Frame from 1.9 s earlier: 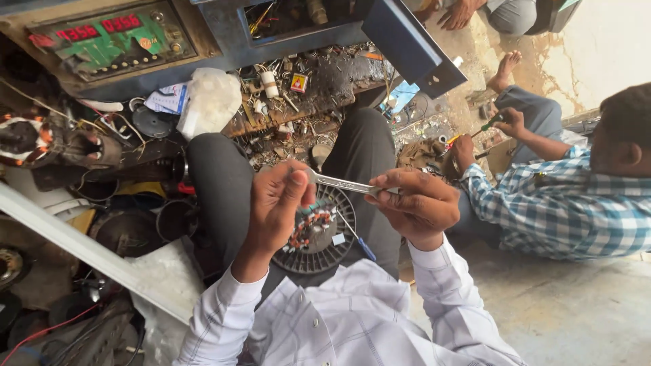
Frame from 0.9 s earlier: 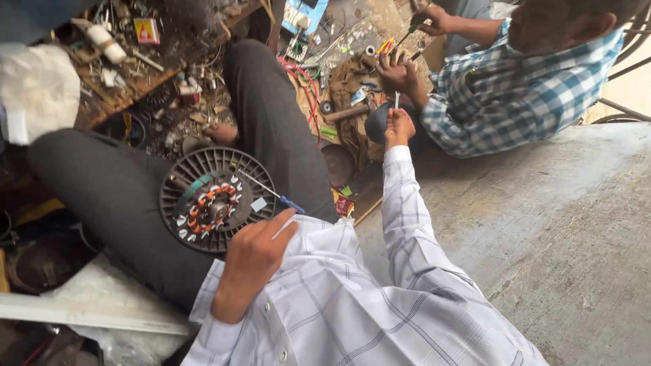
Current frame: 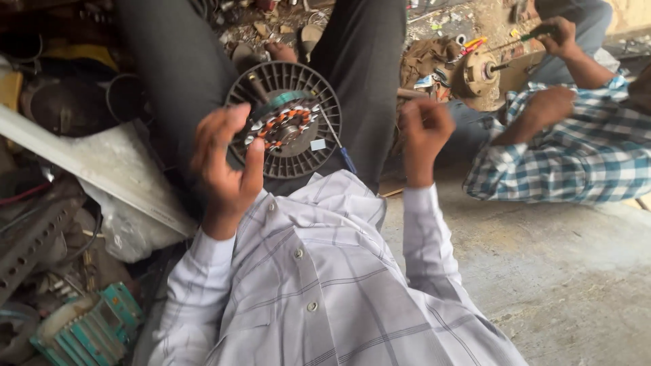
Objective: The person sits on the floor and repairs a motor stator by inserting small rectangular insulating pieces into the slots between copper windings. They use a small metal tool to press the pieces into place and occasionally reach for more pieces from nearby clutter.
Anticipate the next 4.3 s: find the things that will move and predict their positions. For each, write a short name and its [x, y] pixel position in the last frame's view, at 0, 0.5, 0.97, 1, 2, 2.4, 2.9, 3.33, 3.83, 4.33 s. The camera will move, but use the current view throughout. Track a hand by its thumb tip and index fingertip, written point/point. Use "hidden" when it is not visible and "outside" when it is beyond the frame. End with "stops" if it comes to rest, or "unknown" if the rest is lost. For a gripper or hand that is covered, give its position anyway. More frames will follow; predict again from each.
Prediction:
motor stator with copper windings and shaft: [284, 121] [289, 118] [289, 120] [289, 120] [292, 118] [300, 124] [302, 127] [298, 119] [293, 111] hidden
small white insulating piece: hidden [319, 143] [316, 171] [316, 172] hidden hidden hidden hidden hidden hidden
left hand: [255, 140]/[246, 116] [266, 123]/[268, 104] [312, 178]/[306, 172] [311, 178]/[305, 174] [257, 138]/[257, 122] [283, 137]/[269, 102] [298, 133]/[266, 107] [270, 143]/[243, 121] [199, 121]/[204, 109] [177, 87]/[180, 67]
right hand: [406, 100]/[408, 102] [323, 150]/[319, 143] [323, 175]/[320, 174] [322, 176]/[320, 175] [293, 133]/[297, 123] [298, 135]/[300, 121] [324, 86]/[334, 73] [320, 77]/[316, 58] [65, 357]/outside outside

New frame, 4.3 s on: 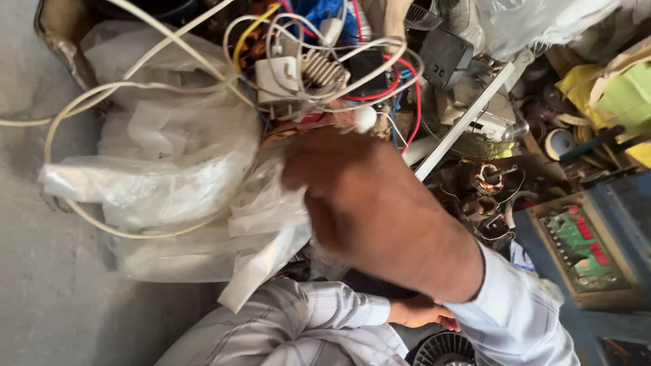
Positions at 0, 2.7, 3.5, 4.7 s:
left hand: [482, 313]/[490, 315] [442, 308]/[449, 299] outside outside

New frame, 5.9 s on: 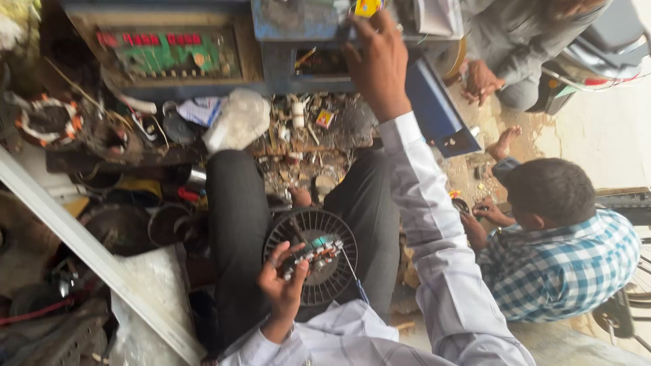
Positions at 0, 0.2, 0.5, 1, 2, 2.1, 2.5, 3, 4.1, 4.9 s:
small white insulating piece: hidden [348, 49] [313, 265] [318, 290] [325, 260] [322, 250] [307, 248] [316, 249] hidden hidden
left hand: [304, 262]/[290, 242] [297, 270]/[278, 249] [301, 281]/[295, 268] [311, 292]/[309, 286] [299, 253]/[297, 242] [304, 242]/[304, 225] [294, 249]/[296, 237] [293, 257]/[304, 235] [295, 243]/[283, 230] [285, 247]/[262, 224]
right hand: [348, 49]/[353, 19] [357, 60]/[356, 57] [326, 266]/[325, 266] [320, 295]/[318, 298] [320, 273]/[328, 261] [319, 258]/[328, 250] [308, 251]/[314, 246] [314, 253]/[320, 251] [308, 245]/[308, 231] [303, 259]/[303, 239]

